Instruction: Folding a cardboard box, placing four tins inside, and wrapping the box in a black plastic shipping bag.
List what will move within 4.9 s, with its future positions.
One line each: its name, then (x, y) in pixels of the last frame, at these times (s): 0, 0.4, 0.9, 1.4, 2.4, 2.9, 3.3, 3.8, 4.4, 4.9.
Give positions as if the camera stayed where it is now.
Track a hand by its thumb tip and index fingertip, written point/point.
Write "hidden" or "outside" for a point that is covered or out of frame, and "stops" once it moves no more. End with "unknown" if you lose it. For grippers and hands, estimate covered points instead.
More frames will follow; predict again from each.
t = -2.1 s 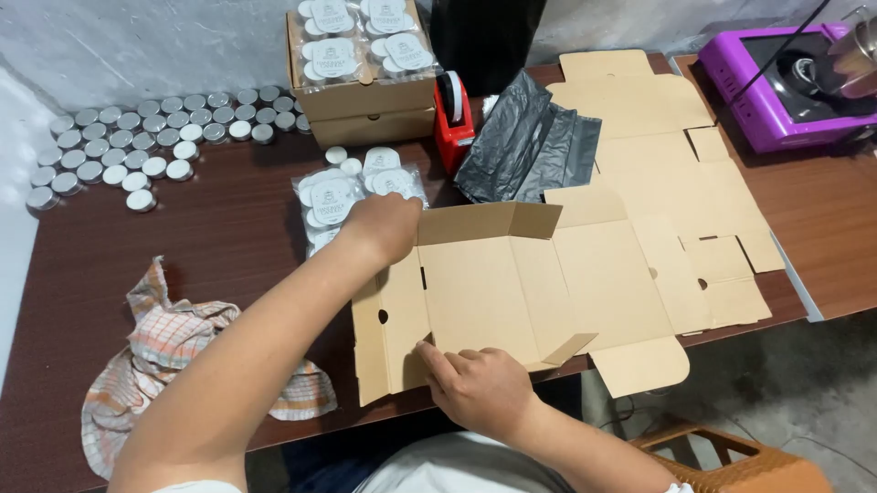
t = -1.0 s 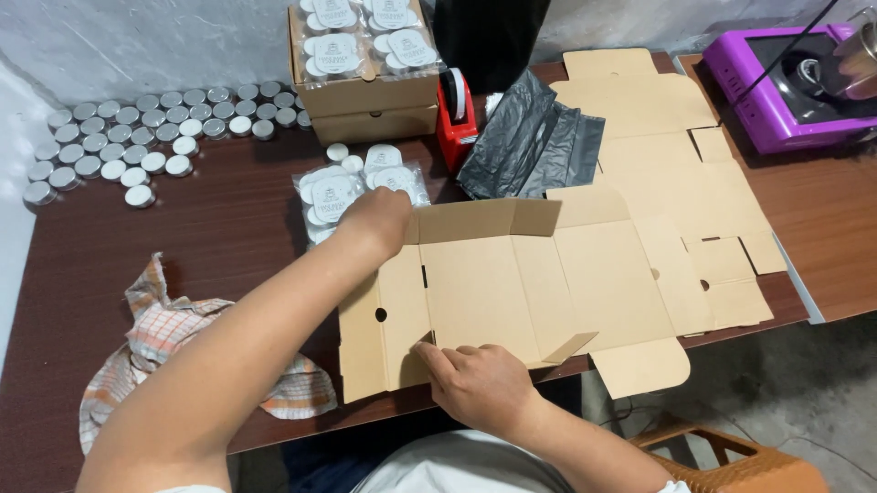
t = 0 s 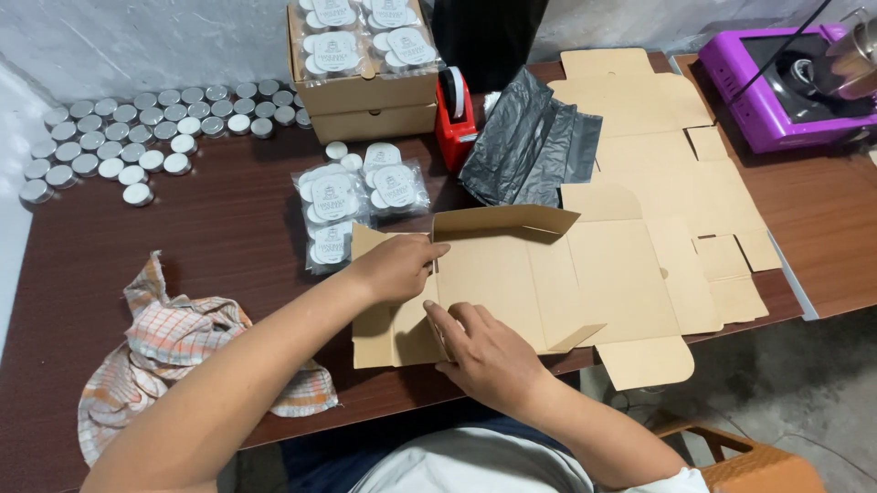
brown cardboard mailer box: (529, 290) (530, 289) (528, 286) (531, 282) (537, 289) (541, 294) (542, 294) (542, 292) (553, 294) (559, 292)
left hand: (420, 264)/(448, 247) (417, 272)/(453, 238) (393, 294)/(360, 247) (446, 369)/(451, 350) (468, 359)/(455, 352) (484, 365)/(463, 323) (487, 367)/(447, 312) (430, 353)/(384, 324) (473, 356)/(446, 315) (473, 355)/(470, 314)
right hand: (442, 365)/(430, 306) (441, 378)/(416, 301) (439, 395)/(404, 322) (453, 376)/(448, 327) (464, 209)/(449, 213) (459, 245)/(440, 239) (456, 325)/(437, 258) (449, 323)/(442, 260) (458, 318)/(437, 229) (482, 273)/(458, 191)

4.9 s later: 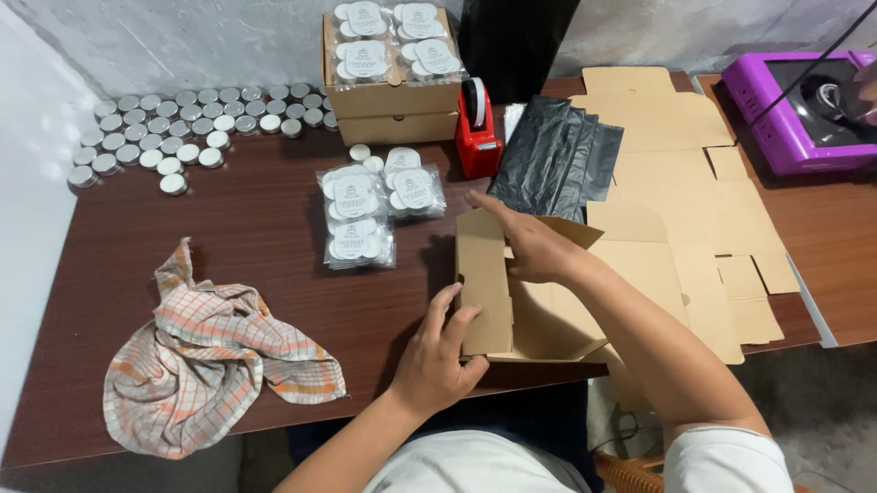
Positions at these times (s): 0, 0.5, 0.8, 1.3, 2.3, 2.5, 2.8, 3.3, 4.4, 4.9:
left hand: (477, 352)/(476, 312) (488, 354)/(480, 316) (488, 345)/(484, 322) (473, 287)/(466, 225) (478, 291)/(459, 241) (473, 261)/(445, 215) (456, 266)/(448, 220) (456, 261)/(442, 224) (355, 227)/(315, 244) (380, 249)/(333, 247)
right hand: (490, 275)/(471, 193) (513, 249)/(469, 213) (484, 251)/(471, 210) (473, 253)/(466, 212) (455, 349)/(464, 311) (458, 345)/(459, 304) (457, 354)/(463, 333) (534, 367)/(541, 300) (530, 337)/(531, 298) (529, 333)/(532, 295)

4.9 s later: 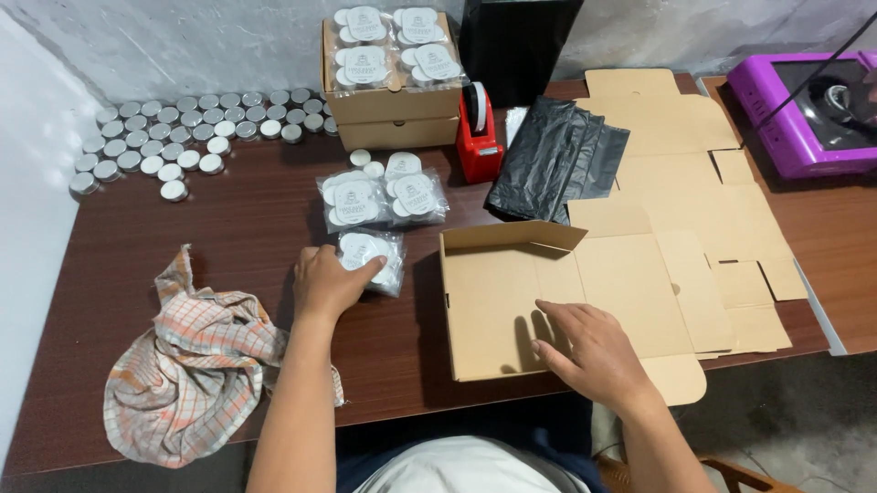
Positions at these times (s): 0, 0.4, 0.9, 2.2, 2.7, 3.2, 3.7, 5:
clear plastic pack of tins: (370, 262) (395, 282) (465, 263) (479, 275) (462, 266) (459, 265) (449, 268) (449, 268)
left hand: (383, 257)/(336, 254) (405, 294)/(370, 269) (464, 294)/(463, 246) (456, 252)/(444, 201) (450, 263)/(438, 221) (449, 265)/(437, 224) (373, 198)/(316, 178) (370, 222)/(328, 171)
right hand: (534, 343)/(537, 303) (536, 345)/(539, 305) (537, 342)/(540, 305) (480, 282)/(509, 249) (469, 274)/(495, 249) (480, 299)/(484, 236) (513, 308)/(519, 239) (511, 300)/(517, 234)

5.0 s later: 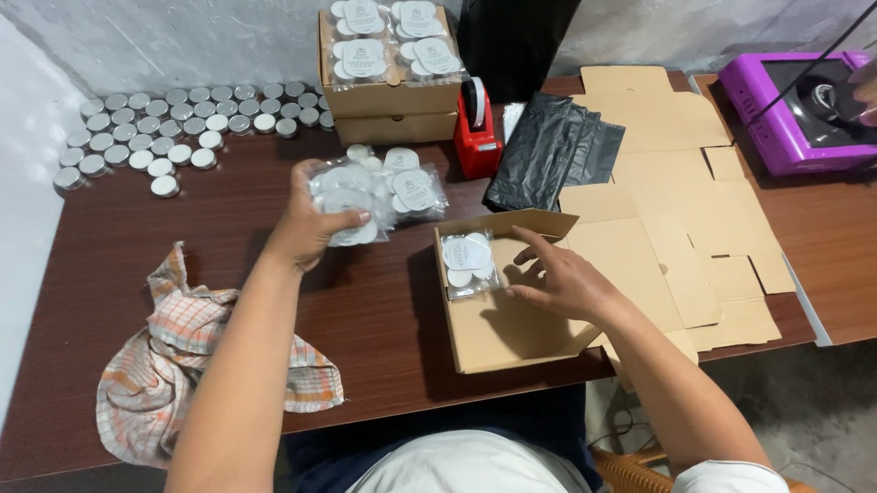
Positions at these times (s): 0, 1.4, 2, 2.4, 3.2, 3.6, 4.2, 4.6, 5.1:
brown cardboard mailer box: (552, 288) (553, 288) (548, 301) (539, 305) stops
clear plastic pack of tins: (467, 263) (467, 263) (467, 263) (467, 263) (467, 263) (467, 263) (447, 276) stops
clear plastic pack of tins: (348, 204) (487, 322) (470, 337) (465, 343) (465, 346) stops
left hand: (369, 218)/(325, 166) (488, 398)/(435, 286) (493, 387)/(441, 310) (484, 396)/(434, 320) stops
right hand: (510, 295)/(516, 230) (491, 317)/(500, 301) (483, 336)/(480, 320) (468, 320)/(466, 279) (483, 371)/(469, 300) (479, 378)/(463, 314) (466, 294)/(460, 256) (478, 352)/(467, 320) (483, 363)/(511, 351)

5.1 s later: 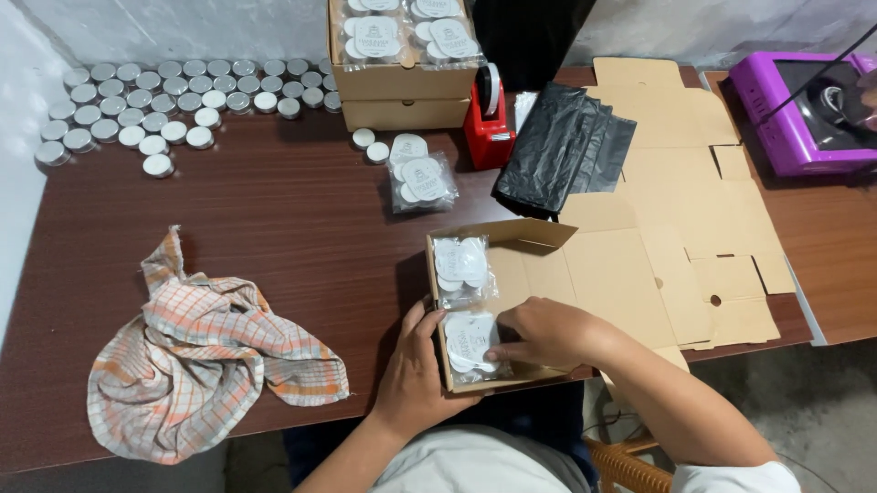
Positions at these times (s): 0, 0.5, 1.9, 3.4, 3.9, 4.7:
clear plastic pack of tins: (422, 182) (422, 182) (420, 166) (478, 343) (482, 345) (510, 299)
left hand: (489, 391)/(441, 315) (494, 405)/(440, 313) (446, 181)/(402, 151) (432, 310)/(418, 285) stops
right hand: (488, 357)/(515, 346) (485, 354)/(507, 341) (504, 314)/(508, 266) (478, 328)/(456, 299) (487, 332)/(489, 289) (500, 296)/(499, 244)

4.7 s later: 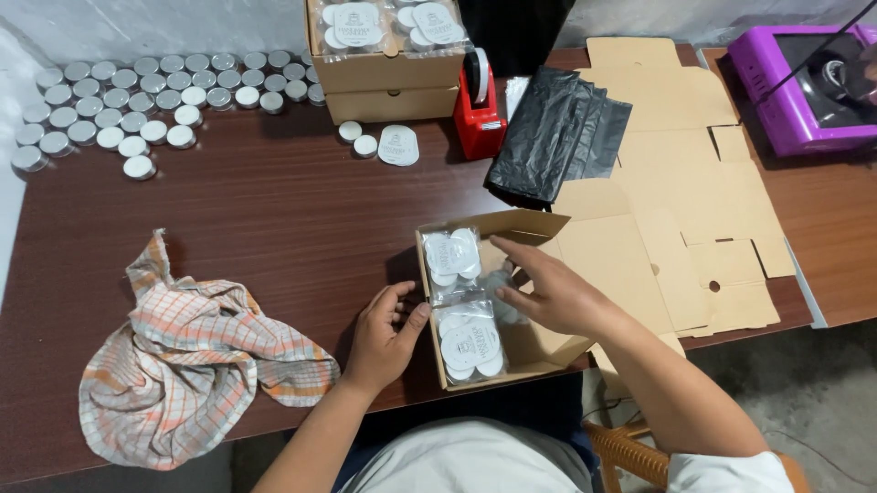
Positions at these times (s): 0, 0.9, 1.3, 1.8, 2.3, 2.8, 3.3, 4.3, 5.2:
brown cardboard mailer box: (540, 292) (540, 292) (541, 291) (539, 292) (540, 292) (539, 291) (541, 292) (541, 295) (556, 314)
clear plastic pack of tins: (506, 292) (505, 263) stops
clear plastic pack of tins: (469, 340) (469, 340) (469, 340) (479, 342) (515, 328) (517, 331) (519, 328) stops
left hand: (427, 305)/(415, 285) (427, 306)/(416, 286) (428, 305)/(416, 287) (427, 305)/(416, 287) (429, 307)/(417, 288) (428, 305)/(416, 288) (429, 305)/(416, 285) (431, 239)/(432, 223) (425, 245)/(435, 238)
right hand: (496, 289)/(494, 235) (518, 278)/(525, 243) (482, 301)/(470, 264) (487, 352)/(473, 314) (514, 326)/(514, 292) (524, 315)/(530, 273) (519, 307)/(518, 283) (586, 318)/(576, 305) (677, 363)/(753, 359)

